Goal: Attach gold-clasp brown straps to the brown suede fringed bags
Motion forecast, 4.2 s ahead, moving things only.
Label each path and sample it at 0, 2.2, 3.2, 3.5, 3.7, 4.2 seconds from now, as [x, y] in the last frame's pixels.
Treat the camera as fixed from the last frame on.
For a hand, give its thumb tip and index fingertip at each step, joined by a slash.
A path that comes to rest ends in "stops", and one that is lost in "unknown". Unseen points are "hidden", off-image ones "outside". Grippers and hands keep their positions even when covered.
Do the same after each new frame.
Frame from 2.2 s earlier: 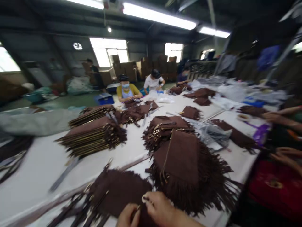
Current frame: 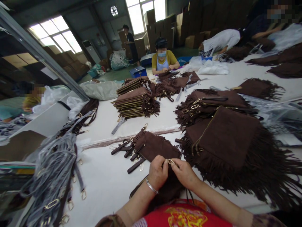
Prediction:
brown suede fringed bag: [166, 189] [222, 143] stops
brown suede fringed bag: [157, 147] [148, 169] [156, 209] outside outside [166, 213]
left hand: [166, 160]/[167, 167] [115, 156]/[117, 158] [102, 178]/[113, 180] [112, 167]/[126, 181] [167, 183]/[172, 192] [147, 181]/[145, 166]
right hand: [171, 163]/[168, 166] [176, 165]/[172, 158] [184, 184]/[179, 179] [189, 191]/[178, 177] [181, 189]/[168, 160] [157, 178]/[162, 179]

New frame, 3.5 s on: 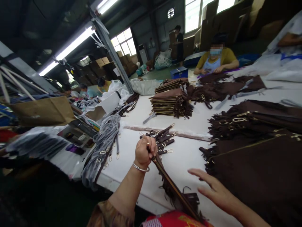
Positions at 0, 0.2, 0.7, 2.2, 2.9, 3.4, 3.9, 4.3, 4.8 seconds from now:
brown suede fringed bag: [176, 192] [199, 198] [178, 177] hidden hidden [200, 224] [184, 211] [192, 217] [178, 212]
brown strap with gold clasp: hidden hidden hidden [171, 168] [225, 209] [208, 192] [195, 190] [204, 194] [189, 195]
left hand: [145, 135]/[150, 149] [176, 148]/[179, 164] [163, 156]/[164, 147] unknown
right hand: [197, 187]/[190, 173] [188, 176]/[184, 152] [171, 159]/[174, 163] [177, 162]/[181, 164] [214, 192]/[221, 185] [218, 203]/[207, 186] [199, 198]/[193, 184] [203, 195]/[197, 193] [190, 202]/[184, 188]

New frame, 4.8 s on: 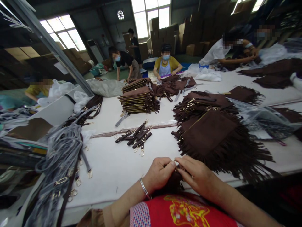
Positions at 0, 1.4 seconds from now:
brown suede fringed bag: [174, 183] [173, 175]
left hand: [175, 162]/[171, 174] [171, 158]/[172, 160]
right hand: [180, 169]/[173, 162] [181, 166]/[177, 155]

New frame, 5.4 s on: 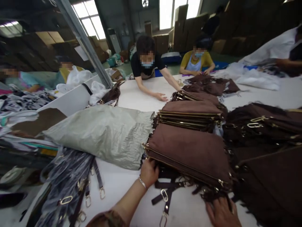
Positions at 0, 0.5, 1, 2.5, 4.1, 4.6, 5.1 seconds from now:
brown suede fringed bag: [189, 148] [189, 148] [189, 148] [189, 148] [199, 144] [194, 149] [231, 171]
brown strap with gold clasp: hidden hidden [220, 222] outside hidden hidden outside
left hand: [157, 167]/[160, 163] [165, 194]/[166, 182] [159, 197]/[165, 184] outside [212, 177]/[217, 172] [208, 180]/[212, 177] [231, 187]/[235, 181]
right hand: [211, 206]/[208, 200] [210, 201]/[210, 192] [224, 223]/[218, 219] outside unknown

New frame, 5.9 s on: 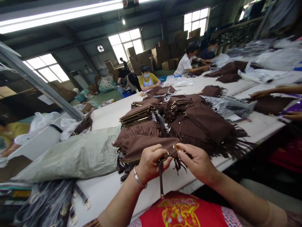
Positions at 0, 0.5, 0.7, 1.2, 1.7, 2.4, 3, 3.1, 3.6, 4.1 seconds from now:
brown suede fringed bag: [146, 146] [145, 148] [146, 147] [145, 146] [166, 157] [191, 117] [187, 116] stops
brown suede fringed bag: hidden hidden hidden hidden [135, 126] [133, 131] [137, 133] [137, 138] [118, 208] [93, 222]
brown strap with gold clasp: [179, 149] [177, 151] [175, 150] [175, 155] [179, 139] [200, 105] stops
brown strap with gold clasp: hidden hidden hidden hidden hidden hidden hidden hidden [124, 167] [129, 172]
left hand: [171, 159]/[169, 158] [169, 157]/[168, 155] [169, 157]/[169, 158] [166, 152]/[166, 153] [152, 156]/[149, 144] [138, 147]/[137, 137] [139, 132]/[142, 131] [135, 139]/[138, 132] [100, 216]/[102, 204] outside
right hand: [179, 152]/[174, 147] [176, 152]/[171, 149] [175, 152]/[170, 149] [177, 158]/[171, 152] [178, 142]/[179, 144] [185, 126]/[185, 121] [152, 137]/[149, 125] [146, 140]/[144, 139] [130, 186]/[133, 197] [134, 170]/[133, 172]

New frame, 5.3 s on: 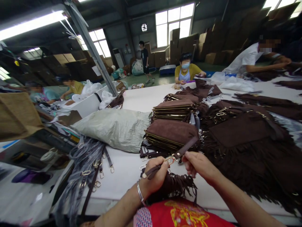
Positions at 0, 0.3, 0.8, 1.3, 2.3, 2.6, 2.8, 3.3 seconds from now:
brown suede fringed bag: [172, 187] [188, 200] [215, 212] [222, 214] [210, 207] [206, 202] [204, 200] [204, 197]
brown strap with gold clasp: [185, 149] [183, 168] [204, 177] [216, 183] [206, 187] [202, 183] [200, 182] [200, 181]
left hand: [167, 162]/[169, 171] [181, 171]/[181, 182] [209, 182]/[209, 186] [211, 180]/[210, 192] [204, 186]/[204, 198] [203, 182]/[202, 194] [203, 183]/[202, 194] [200, 190]/[199, 190]
right hand: [183, 154]/[185, 163] [189, 177]/[182, 167] [214, 187]/[205, 178] [219, 188]/[213, 188] [213, 194]/[202, 186] [206, 191]/[198, 181] [205, 189]/[197, 181] [206, 187]/[199, 182]

